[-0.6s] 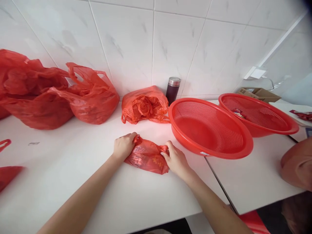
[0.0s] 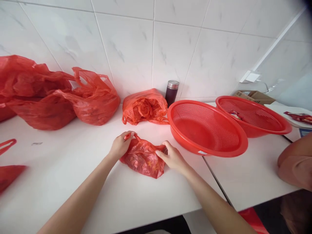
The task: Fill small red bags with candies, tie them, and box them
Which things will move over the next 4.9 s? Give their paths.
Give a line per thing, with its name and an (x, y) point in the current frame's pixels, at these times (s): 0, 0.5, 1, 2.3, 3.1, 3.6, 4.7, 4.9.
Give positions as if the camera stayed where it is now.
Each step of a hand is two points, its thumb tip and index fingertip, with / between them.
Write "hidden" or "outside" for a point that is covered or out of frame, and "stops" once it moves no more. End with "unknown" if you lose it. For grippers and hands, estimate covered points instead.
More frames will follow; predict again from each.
small red plastic bag of candies: (143, 158) (147, 162) (140, 157) (144, 150) (73, 176) outside (29, 177) (29, 177)
small red plastic bag: hidden hidden hidden hidden hidden hidden (144, 113) (144, 132)
left hand: (134, 134)/(137, 135) (143, 146)/(142, 146) (133, 133)/(136, 139) (104, 122)/(104, 118) (68, 161)/(57, 173) outside (138, 117)/(136, 99) (139, 115)/(137, 101)
right hand: (157, 150)/(160, 150) (148, 150)/(153, 148) (154, 151)/(160, 157) (165, 134)/(166, 139) (160, 137)/(159, 136) (155, 141)/(155, 140) (143, 128)/(139, 128) (143, 174)/(137, 174)

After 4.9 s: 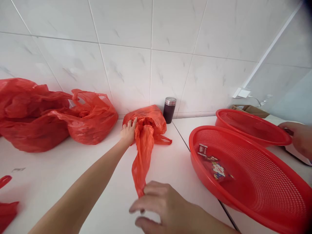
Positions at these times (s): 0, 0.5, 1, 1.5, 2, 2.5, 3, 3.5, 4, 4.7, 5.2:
small red plastic bag: (142, 156) (174, 177) (172, 176) (149, 196) (144, 192) (151, 207) (161, 208) (157, 219) (170, 224) (168, 218) (165, 213)
small dark red candy packets: (203, 151) (203, 151) (203, 151) (203, 151) (203, 151) (203, 151) (200, 150) (196, 148) (203, 141) (164, 210) (158, 200)
left hand: (137, 133)/(136, 118) (164, 158)/(164, 152) (140, 172)/(142, 175) (120, 228)/outside (130, 188)/(141, 180) (120, 174)/(140, 169) (136, 183)/(144, 173) (127, 213)/(131, 196) (139, 212)/(137, 185) (141, 212)/(135, 179) (139, 212)/(133, 180)
right hand: (140, 216)/(132, 216) (194, 200)/(184, 187) (251, 202)/(236, 190) (183, 208)/(168, 179) (159, 214)/(155, 202) (167, 204)/(163, 210) (199, 160)/(190, 147) (201, 156)/(194, 144) (203, 143)/(193, 141) (169, 190)/(152, 184) (172, 212)/(164, 201)

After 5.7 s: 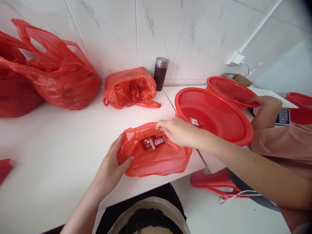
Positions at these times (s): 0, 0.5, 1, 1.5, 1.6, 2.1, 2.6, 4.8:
small red plastic bag: (155, 151) (156, 150) (155, 151) (154, 149) (152, 148) (149, 148) (144, 148) (161, 116)
red and white snack packets: (195, 122) (191, 118) (202, 98) (155, 141) (157, 143) (152, 146) (152, 146) hidden
red plastic colander basket: (213, 118) (213, 118) (213, 118) (213, 118) (213, 118) (213, 118) (216, 119) (222, 94)
left hand: (132, 154)/(124, 134) (135, 155)/(131, 134) (132, 152)/(131, 135) (131, 147)/(125, 131) (131, 147)/(124, 131) (127, 147)/(120, 130) (128, 146)/(118, 129) (13, 18)/(27, 31)
right hand: (166, 127)/(159, 129) (188, 124)/(186, 121) (200, 105)/(191, 97) (158, 143)/(150, 133) (160, 141)/(151, 129) (184, 121)/(178, 115) (202, 152)/(192, 138) (218, 31)/(214, 39)

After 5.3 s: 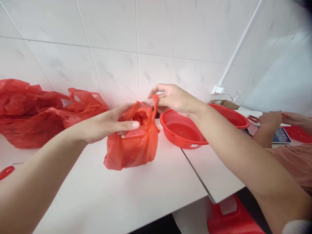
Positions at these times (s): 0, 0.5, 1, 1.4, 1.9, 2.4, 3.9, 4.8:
small red plastic bag: (133, 144) (126, 153) (126, 150) (131, 162) (136, 145) (139, 150) (139, 153) (142, 158)
left hand: (140, 123)/(143, 107) (132, 113)/(126, 131) (122, 137)/(129, 136) (128, 138)/(139, 124) (104, 138)/(114, 140) (124, 139)/(130, 138) (130, 142)/(132, 144) (139, 141)/(139, 145)
right hand: (147, 104)/(150, 100) (135, 119)/(138, 117) (136, 118)/(130, 118) (139, 127)/(139, 131) (163, 124)/(165, 129) (157, 131)/(156, 135) (150, 141)/(147, 133) (149, 146)/(150, 137)

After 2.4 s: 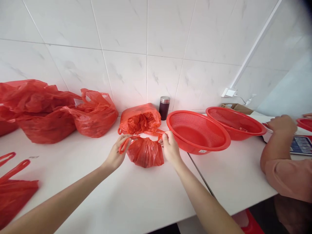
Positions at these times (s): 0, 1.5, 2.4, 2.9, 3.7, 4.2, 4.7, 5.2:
small red plastic bag: (145, 152) (143, 152) (147, 156) (143, 154) (143, 163) hidden hidden hidden
left hand: (131, 140)/(137, 139) (136, 143)/(137, 144) (145, 142)/(145, 147) (127, 136)/(129, 140) (143, 154)/(142, 157) outside unknown
right hand: (164, 134)/(163, 137) (157, 143)/(153, 135) (155, 148)/(156, 139) (158, 144)/(157, 144) (169, 137)/(167, 137) (137, 164)/(139, 165) outside outside

